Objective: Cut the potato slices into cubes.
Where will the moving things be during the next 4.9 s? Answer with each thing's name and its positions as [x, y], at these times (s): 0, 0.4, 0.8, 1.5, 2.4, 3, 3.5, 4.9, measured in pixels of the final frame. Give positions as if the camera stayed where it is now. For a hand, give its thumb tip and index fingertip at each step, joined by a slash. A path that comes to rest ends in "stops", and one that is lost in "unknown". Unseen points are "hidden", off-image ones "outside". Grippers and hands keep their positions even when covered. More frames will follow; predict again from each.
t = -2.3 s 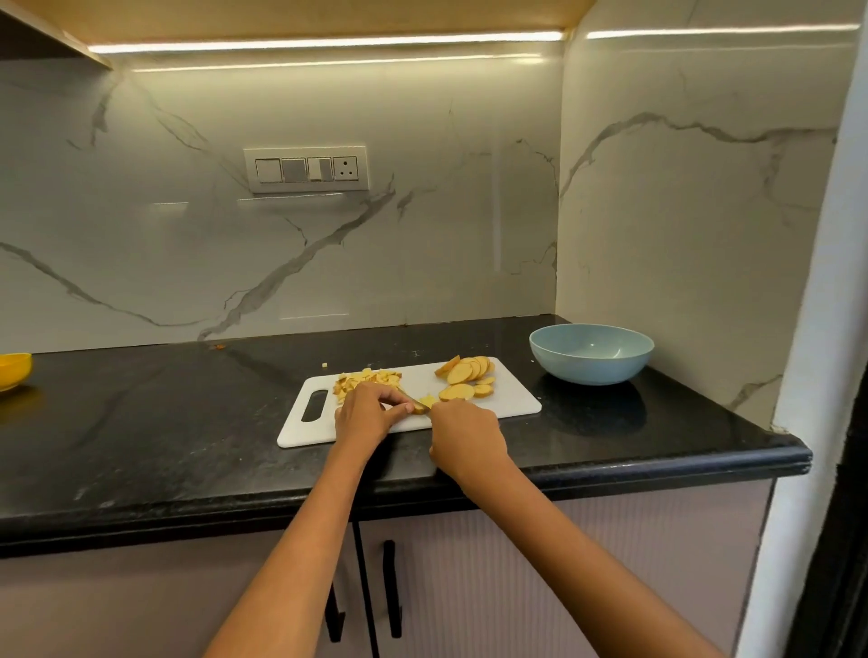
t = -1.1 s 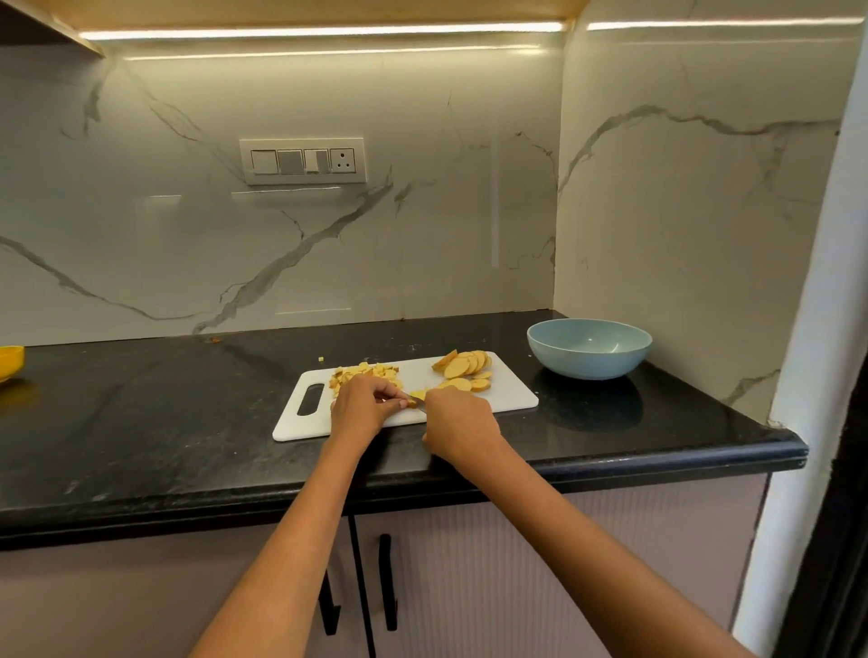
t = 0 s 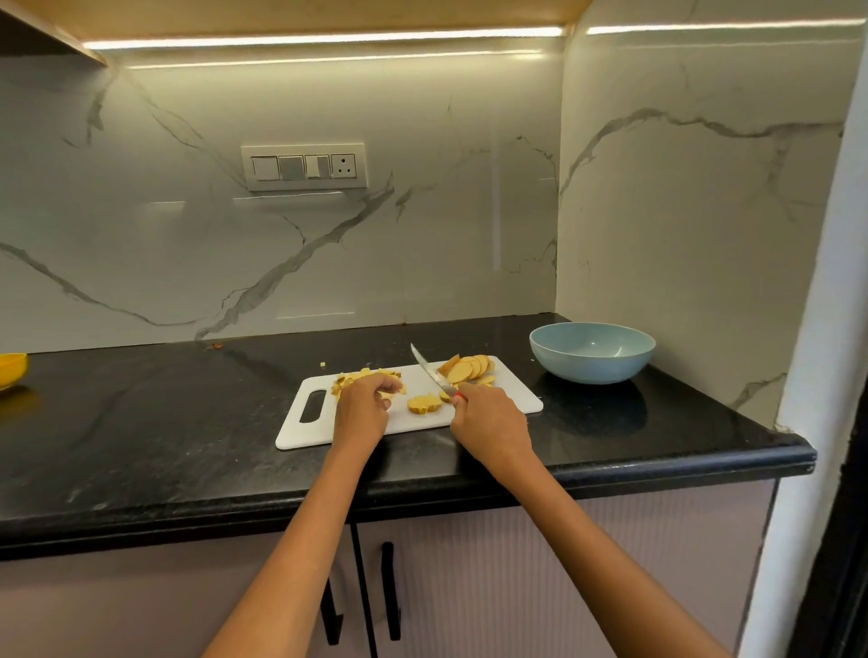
knife with red handle: [434, 373] [447, 349] [447, 349] [433, 368] [431, 398] [423, 399] stops
left hand: [378, 399]/[395, 383] [404, 405]/[451, 390] [411, 408]/[431, 393] [422, 413]/[426, 395] [414, 409]/[411, 403] [412, 409]/[412, 416] [410, 407]/[409, 429] [397, 402]/[401, 395]
right hand: [456, 394]/[452, 397] [466, 368]/[460, 368] [466, 365]/[462, 360] [453, 388]/[451, 385] [447, 422]/[448, 415] [434, 425]/[436, 415] [434, 424]/[431, 414] [438, 428]/[436, 420]

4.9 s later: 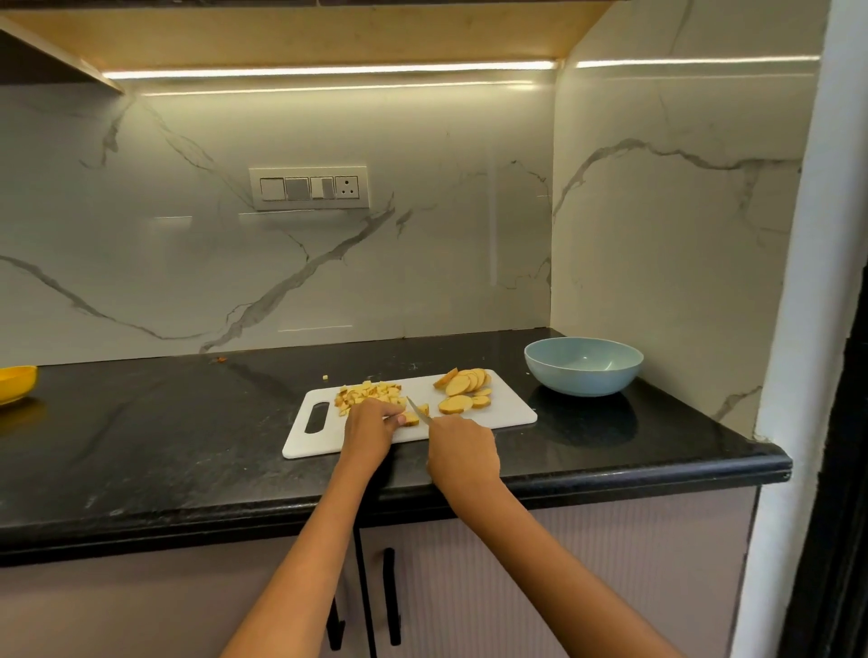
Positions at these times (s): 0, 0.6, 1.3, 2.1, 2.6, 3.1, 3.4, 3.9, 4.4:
knife with red handle: [420, 412] [413, 414] [419, 412] [409, 420] [429, 371] [419, 319] [434, 308] [448, 308] [447, 304]
small stack of potato slices: [414, 417] [416, 414] [410, 416] [416, 415] [417, 412] [403, 403] [391, 397] hidden hidden
left hand: [399, 413]/[402, 406] [403, 416]/[405, 413] [387, 409]/[388, 398] [402, 416]/[402, 417] [401, 409]/[405, 410] [423, 395]/[412, 392] [389, 365]/[399, 360] [412, 389]/[408, 374] [463, 401]/[460, 381]
right hand: [438, 437]/[436, 430] [431, 435]/[431, 422] [432, 439]/[438, 431] [429, 438]/[425, 428] [443, 392]/[443, 369] [437, 344]/[439, 321] [449, 333]/[452, 315] [459, 333]/[465, 315] [456, 330]/[463, 310]

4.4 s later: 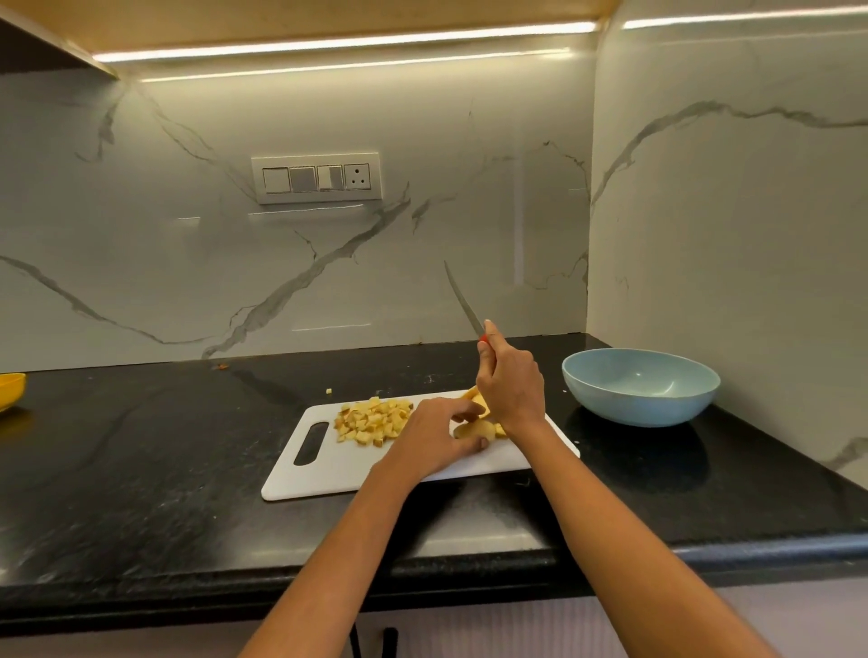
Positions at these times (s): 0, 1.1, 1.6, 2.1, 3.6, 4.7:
knife with red handle: [468, 309] [478, 311] [480, 318] [468, 372] [486, 402] [453, 447]
round potato slice: [475, 430] hidden [427, 453] [453, 442] [452, 439] [447, 449]
left hand: [487, 430]/[484, 403] [413, 412]/[412, 431] [420, 442]/[419, 454] [449, 435]/[447, 433] [425, 441]/[461, 427] [438, 437]/[437, 437]
right hand: [480, 341]/[488, 317] [490, 341]/[499, 319] [493, 346]/[501, 324] [489, 389]/[487, 379] [510, 445]/[505, 438] [472, 481]/[475, 462]

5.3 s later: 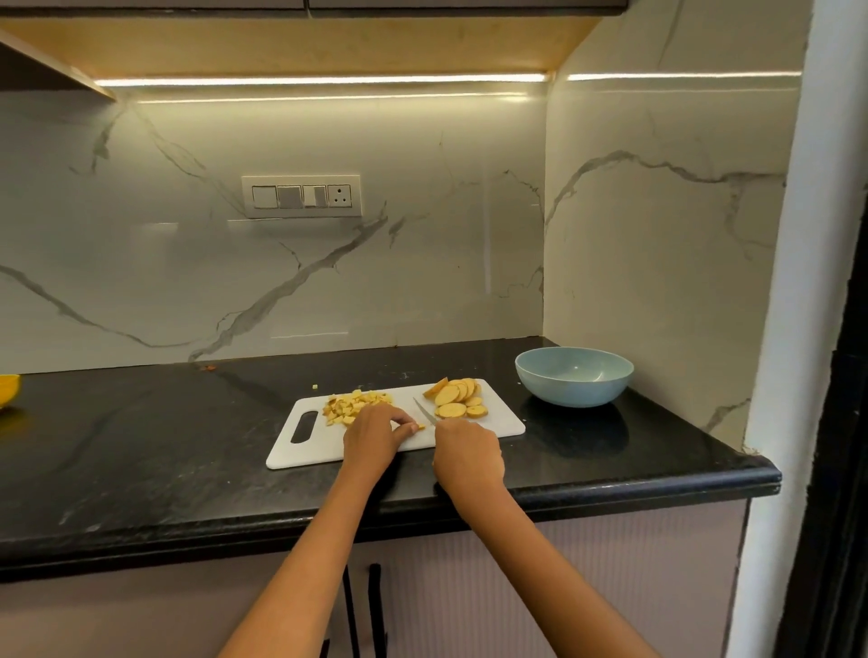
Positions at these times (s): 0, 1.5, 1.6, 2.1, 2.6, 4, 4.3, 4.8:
knife with red handle: [427, 412] [435, 347] [439, 337] [452, 322] [455, 323] [460, 329] [424, 369] [426, 415]
round potato slice: [418, 427] hidden hidden [391, 406] [380, 397] hidden hidden hidden
thick round potato slice: [450, 410] [450, 410] [450, 410] [450, 410] [450, 410] [426, 427] [415, 422] [416, 422]
left hand: [413, 419]/[411, 420] [439, 417]/[437, 414] [434, 413]/[434, 411] [391, 384]/[397, 384] [401, 391]/[398, 393] [433, 436]/[421, 387] [422, 423]/[415, 404] [416, 423]/[412, 420]
right hand: [443, 441]/[441, 430] [452, 369]/[451, 358] [452, 359]/[454, 340] [464, 344]/[467, 328] [467, 344]/[472, 329] [470, 348]/[475, 332] [445, 386]/[440, 380] [445, 438]/[446, 430]

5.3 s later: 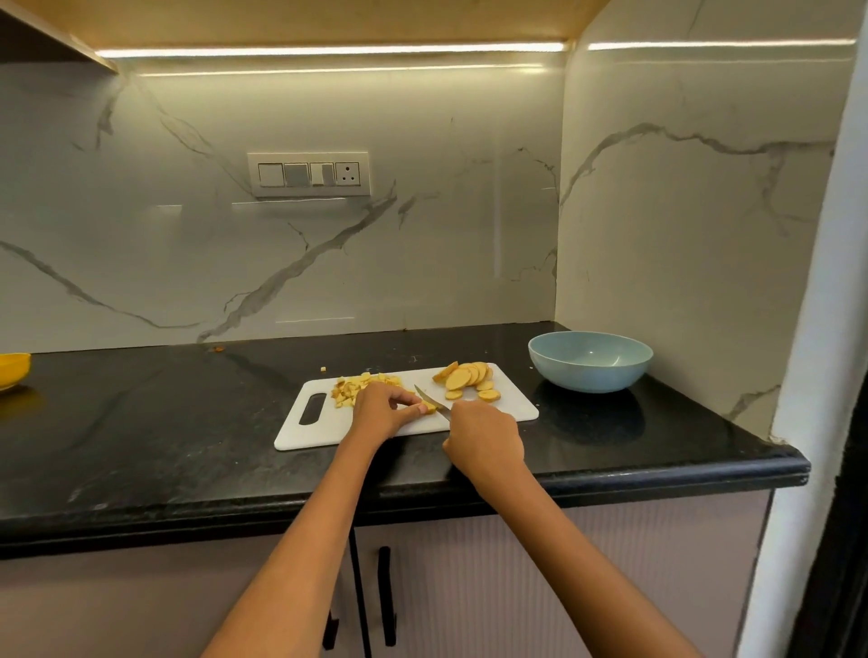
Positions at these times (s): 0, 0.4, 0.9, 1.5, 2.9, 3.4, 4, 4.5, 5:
knife with red handle: [434, 403] [436, 406] [436, 404] [432, 406] [448, 365] [441, 383] [451, 391] [445, 404] [437, 404]
left hand: [425, 405]/[422, 401] [424, 404]/[421, 399] [417, 401]/[414, 394] [418, 401]/[414, 395] [410, 412]/[442, 394] [420, 409]/[430, 384] [427, 399]/[433, 388] [426, 411]/[423, 393] [424, 409]/[430, 408]
right hand: [449, 423]/[452, 411] [452, 427]/[451, 418] [448, 431]/[451, 417] [445, 433]/[450, 419] [463, 388]/[465, 370] [460, 410]/[462, 388] [466, 424]/[468, 412] [460, 432]/[459, 421] [449, 438]/[453, 423]

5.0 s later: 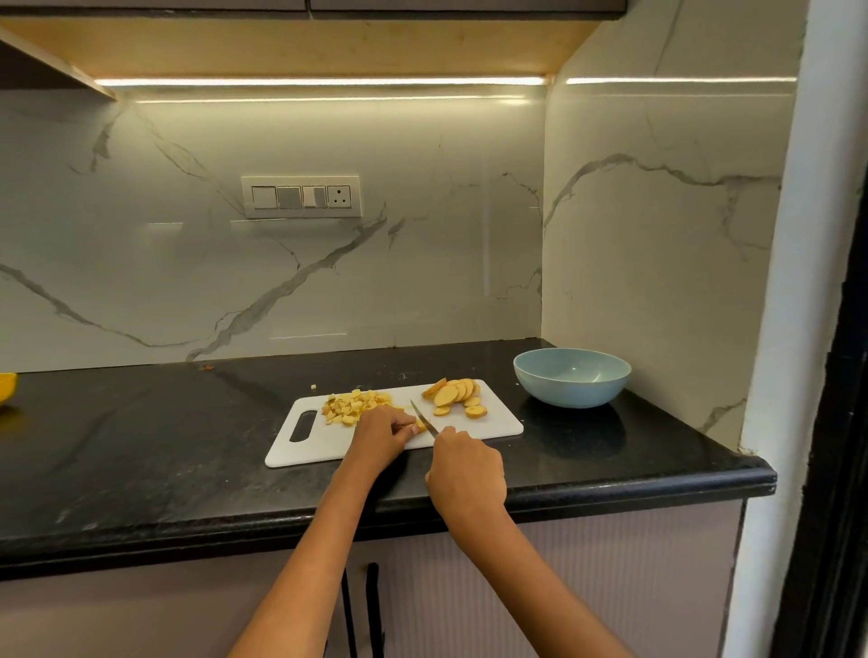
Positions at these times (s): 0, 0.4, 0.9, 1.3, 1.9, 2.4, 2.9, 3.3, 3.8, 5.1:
knife with red handle: [425, 421] [422, 418] [430, 418] [424, 423] [414, 418] [414, 419] [415, 423] [409, 424] [429, 398] [417, 328]
thick round potato slice: [418, 426] [420, 426] [414, 427] [414, 426] [419, 426] [416, 427] [416, 427] [412, 424] [420, 425] [380, 404]
left hand: [413, 425]/[418, 424] [413, 425]/[419, 424] [400, 418]/[404, 409] [408, 425]/[405, 416] [406, 425]/[407, 419] [408, 425]/[410, 420] [401, 422]/[400, 413] [403, 424]/[403, 418] [402, 422]/[403, 417] [381, 375]/[386, 370]
right hand: [436, 453]/[440, 439] [436, 444]/[437, 436] [442, 451]/[445, 437] [437, 457]/[441, 438] [423, 445]/[420, 432] [429, 444]/[427, 434] [428, 452]/[430, 436] [424, 441]/[423, 433] [445, 425]/[446, 411] [432, 349]/[433, 334]

